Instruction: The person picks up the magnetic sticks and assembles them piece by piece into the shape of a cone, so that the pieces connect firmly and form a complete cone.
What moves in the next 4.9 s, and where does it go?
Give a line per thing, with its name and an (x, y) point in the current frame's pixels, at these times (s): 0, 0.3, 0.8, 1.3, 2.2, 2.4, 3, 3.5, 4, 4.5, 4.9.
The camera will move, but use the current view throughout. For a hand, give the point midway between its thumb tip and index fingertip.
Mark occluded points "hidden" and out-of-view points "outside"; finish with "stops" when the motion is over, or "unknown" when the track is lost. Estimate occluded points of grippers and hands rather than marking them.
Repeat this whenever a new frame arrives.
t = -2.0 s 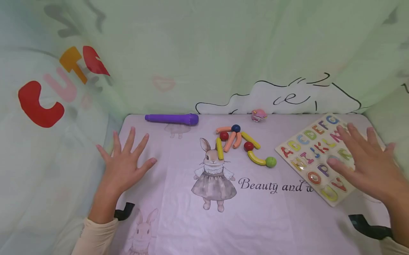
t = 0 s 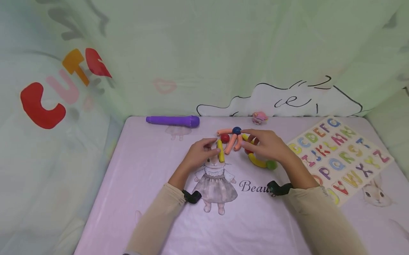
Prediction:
red magnetic ball: (225, 138) (225, 138) (224, 137) (225, 137) (229, 133) (230, 133) (234, 134) (229, 150) (216, 155) (205, 156) (197, 156)
curved pink magnetic stick: (224, 131) (224, 131) (224, 131) (223, 130) (223, 130) (222, 130) (205, 133) (203, 148) (197, 149) (190, 152) (187, 152)
left hand: (228, 144) (228, 143) (228, 139) (229, 130) (230, 132) (228, 132) (210, 134) (205, 153) (205, 153) (201, 152) (199, 152)
right hand: (250, 138) (246, 137) (236, 138) (235, 137) (239, 133) (240, 133) (242, 136) (237, 151) (222, 155) (211, 157) (205, 154)

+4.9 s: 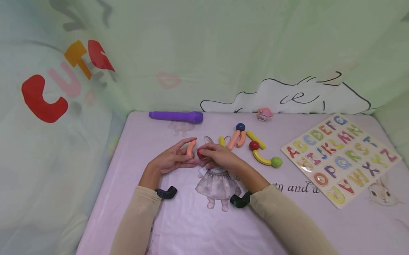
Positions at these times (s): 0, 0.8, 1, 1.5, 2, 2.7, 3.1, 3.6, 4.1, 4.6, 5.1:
red magnetic ball: (201, 153) (203, 149) (203, 151) (202, 151) (201, 151) (198, 151) (197, 151) (195, 154) (193, 154) (194, 158) (194, 158)
curved pink magnetic stick: (190, 149) (189, 154) (187, 156) (190, 164) (193, 164) (192, 166) (192, 165) (193, 170) (194, 170) (197, 173) (197, 173)
left hand: (203, 148) (203, 152) (201, 149) (203, 156) (205, 157) (205, 159) (206, 155) (205, 156) (203, 155) (204, 159) (204, 159)
right hand: (209, 151) (209, 150) (210, 151) (209, 151) (208, 150) (207, 150) (207, 150) (206, 154) (217, 150) (250, 131) (252, 132)

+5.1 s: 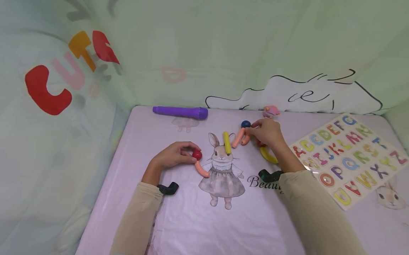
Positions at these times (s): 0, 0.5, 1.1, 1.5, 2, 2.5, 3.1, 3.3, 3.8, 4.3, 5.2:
curved pink magnetic stick: (247, 138) (246, 138) (246, 139) (248, 140) (251, 141) (250, 148) (250, 149) (249, 149) (254, 150) (239, 145) (207, 152)
right hand: (258, 130) (256, 132) (256, 132) (257, 132) (258, 131) (258, 134) (258, 140) (257, 141) (258, 142) (244, 139) (214, 149)

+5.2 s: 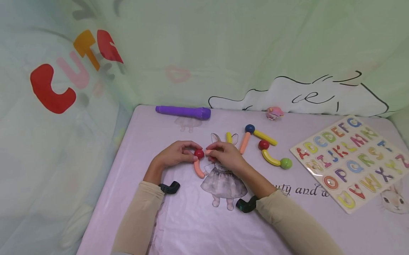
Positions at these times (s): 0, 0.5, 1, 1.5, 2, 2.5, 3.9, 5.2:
red magnetic ball: (199, 154) (199, 154) (199, 153) (198, 153) (198, 155) (198, 157) (194, 163) (196, 162)
curved pink magnetic stick: (198, 169) (198, 169) (199, 170) (199, 169) (199, 170) (201, 172) (203, 174) (209, 167)
curved pink magnetic stick: (210, 152) (209, 148) (208, 150) (208, 150) (209, 150) (209, 151) (203, 150) (199, 146)
right hand: (217, 150) (217, 146) (217, 147) (219, 147) (218, 148) (221, 149) (231, 144) (285, 153)

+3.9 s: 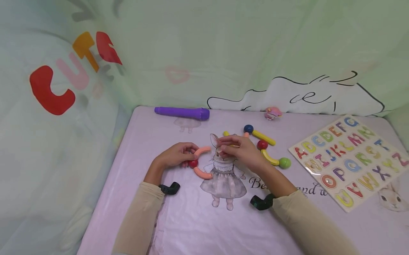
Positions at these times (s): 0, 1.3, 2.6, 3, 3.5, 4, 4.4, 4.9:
curved pink magnetic stick: (202, 174) (208, 167) stops
green magnetic ball: (284, 163) (284, 164) (287, 160) (289, 160) (282, 152) (250, 158) (235, 161) (228, 162)
right hand: (230, 144) (284, 153) (282, 161) (282, 160) (278, 150) (249, 156) (235, 159) (230, 158)

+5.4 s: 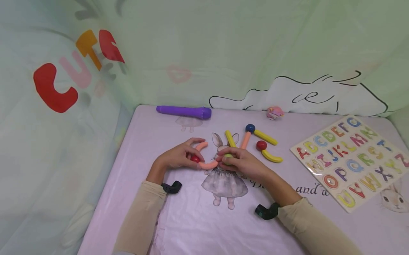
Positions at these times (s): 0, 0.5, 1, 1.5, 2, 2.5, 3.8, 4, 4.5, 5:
green magnetic ball: (228, 158) (226, 157) (224, 158) (224, 160) (223, 161) (222, 162) stops

